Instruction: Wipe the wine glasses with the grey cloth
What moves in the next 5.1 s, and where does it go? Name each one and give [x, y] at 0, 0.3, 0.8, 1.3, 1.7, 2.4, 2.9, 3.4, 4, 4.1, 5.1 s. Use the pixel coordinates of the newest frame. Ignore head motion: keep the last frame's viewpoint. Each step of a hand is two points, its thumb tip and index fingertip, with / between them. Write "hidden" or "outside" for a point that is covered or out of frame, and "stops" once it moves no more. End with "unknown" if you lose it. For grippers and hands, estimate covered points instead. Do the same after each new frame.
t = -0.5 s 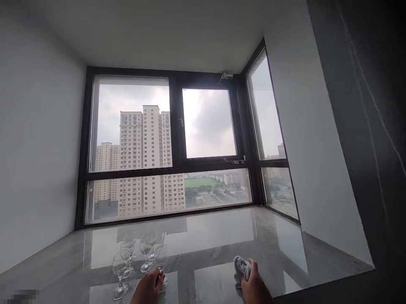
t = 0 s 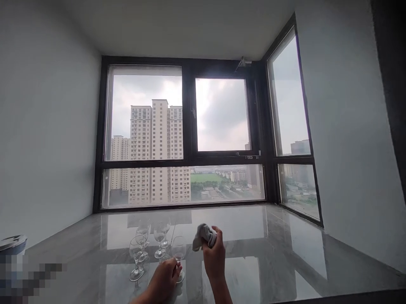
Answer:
grey cloth: [204, 236] [189, 254] [225, 242] [216, 244] [238, 255] [243, 261] [248, 258] [245, 260] [238, 255] [240, 255] [236, 257]
clear wine glass: [179, 255] [180, 257] [210, 258] [203, 254] [208, 247] [217, 228] stops
clear wine glass: [159, 240] [159, 240] [159, 240] [159, 240] [159, 240] [159, 240] [158, 236] [184, 244] [220, 255] [220, 259] [223, 260]
left hand: [179, 266]/[179, 273] [179, 274]/[181, 277] [207, 273]/[206, 276] [205, 267]/[205, 268] [211, 263]/[209, 266] [204, 246]/[200, 244] [167, 237]/[161, 231] unknown
right hand: [207, 237]/[212, 227] [192, 257]/[198, 240] [225, 243]/[230, 232] [214, 244]/[220, 233] [235, 254]/[246, 248] [242, 259]/[251, 254] [245, 259]/[254, 254] [243, 258]/[251, 254] [237, 256]/[244, 246] [238, 253]/[247, 245] [239, 251]/[242, 244]

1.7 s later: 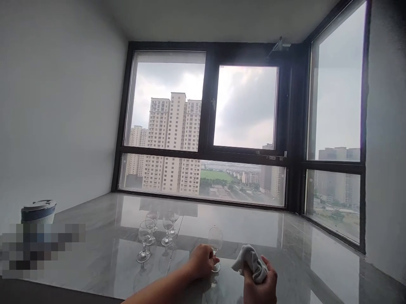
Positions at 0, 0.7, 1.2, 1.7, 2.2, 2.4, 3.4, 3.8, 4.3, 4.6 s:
grey cloth: [250, 262] [256, 270] [261, 268] [258, 269] [251, 262] [253, 263] [248, 263] [249, 271] [241, 273] [242, 274]
clear wine glass: [215, 245] [227, 228] stops
clear wine glass: [167, 229] [167, 229] [166, 223] [191, 236] [228, 256] [229, 261] [231, 262] [233, 266] [233, 268] [234, 270]
left hand: [216, 261]/[214, 264] [211, 243]/[207, 239] [174, 226]/[168, 219] unknown
right hand: [247, 259]/[260, 257] [254, 267]/[265, 263] [259, 268]/[269, 265] [257, 267]/[266, 264] [249, 262]/[258, 254] [252, 260]/[263, 253] [252, 258]/[255, 251] [253, 265]/[261, 258] [247, 271]/[252, 262] [246, 270]/[250, 261]

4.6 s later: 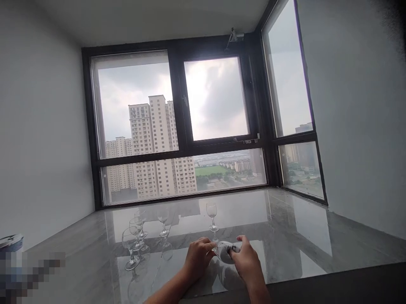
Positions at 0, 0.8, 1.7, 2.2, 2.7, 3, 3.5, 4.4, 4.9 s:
grey cloth: [230, 252] [228, 242] [237, 242] [243, 244] [248, 244] [251, 247] [242, 247] [216, 246] [210, 242]
clear wine glass: [221, 251] [219, 244] [196, 229] [218, 223] stops
left hand: [213, 251]/[217, 251] [213, 247]/[214, 251] [206, 234]/[206, 239] [228, 229]/[224, 233] [212, 240]/[213, 234] [163, 243]/[164, 239] [136, 250]/[132, 245] [138, 251]/[138, 253] [138, 251]/[139, 253]
right hand: [232, 247]/[236, 239] [230, 232]/[241, 229] [240, 235]/[253, 233] [241, 240]/[252, 236] [247, 240]/[257, 237] [248, 244]/[259, 239] [239, 242]/[251, 237] [216, 240]/[228, 227] [210, 239]/[221, 226]

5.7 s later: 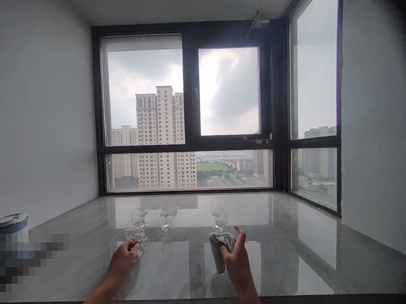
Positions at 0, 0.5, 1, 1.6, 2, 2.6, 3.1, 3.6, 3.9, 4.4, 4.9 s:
grey cloth: [221, 247] [219, 246] [215, 247] [209, 248] [197, 260] [201, 255] [218, 246] [214, 244] [216, 251] [217, 249] [219, 256]
clear wine glass: [133, 237] [135, 237] [135, 237] [135, 238] [135, 237] [147, 237] [195, 250] [195, 247] [198, 250] [200, 251] [200, 254]
left hand: [139, 243]/[140, 244] [140, 243]/[141, 244] [141, 244]/[142, 245] [141, 244]/[142, 245] [141, 244]/[142, 245] [146, 248]/[149, 247] [187, 251]/[191, 256] [186, 249]/[192, 245] [188, 251]/[194, 244] [191, 255]/[196, 249] [192, 257]/[197, 252]
right hand: [224, 240]/[233, 227] [222, 239]/[232, 222] [218, 238]/[228, 220] [213, 238]/[228, 214] [201, 255]/[226, 214] [203, 252]/[229, 216] [223, 244]/[233, 229] [215, 241]/[224, 228] [217, 252]/[221, 232] [217, 243]/[231, 233] [219, 240]/[226, 238]

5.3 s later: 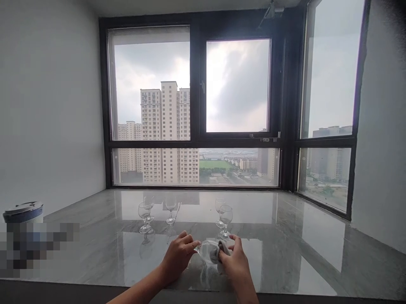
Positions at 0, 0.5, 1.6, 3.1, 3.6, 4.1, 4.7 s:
grey cloth: [221, 253] [220, 251] [241, 247] [245, 242] [199, 258] [205, 253] [211, 243]
clear wine glass: [207, 250] [207, 249] [219, 235] [224, 222] stops
clear wine glass: [170, 207] [170, 207] [170, 207] [170, 207] [170, 207] [172, 207] [182, 208]
left hand: [195, 250]/[200, 247] [196, 250]/[201, 248] [227, 245]/[223, 246] [201, 237]/[204, 236] [168, 224]/[169, 221] [174, 219]/[175, 219] [181, 221]/[183, 223]
right hand: [219, 246]/[227, 237] [219, 243]/[227, 237] [242, 237]/[250, 231] [248, 234]/[252, 224] [206, 265]/[205, 232] [212, 251]/[212, 228] [212, 240]/[213, 225]

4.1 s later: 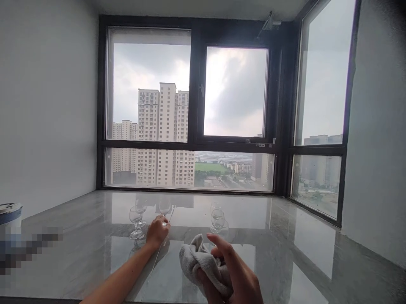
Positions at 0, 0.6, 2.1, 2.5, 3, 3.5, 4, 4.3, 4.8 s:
grey cloth: [200, 264] [207, 252] [201, 260] [199, 257] [205, 262] [204, 262] [205, 261] [207, 260] [210, 259]
clear wine glass: [166, 212] [177, 212] [187, 228] [189, 222] [202, 214] stops
clear wine glass: [136, 221] [136, 221] [136, 221] [136, 221] [136, 221] [136, 221] [170, 230] [194, 236] [201, 247]
left hand: [167, 224]/[168, 224] [175, 226]/[177, 229] [192, 239]/[189, 244] [195, 229]/[190, 235] [193, 230]/[197, 223] [138, 221]/[124, 217] unknown
right hand: [207, 262]/[209, 237] [208, 249]/[208, 233] [208, 258]/[203, 238] [207, 260]/[202, 237] [213, 261]/[207, 239] [211, 258]/[208, 239] [212, 259]/[209, 239] [214, 256]/[210, 237] [216, 255]/[211, 235]

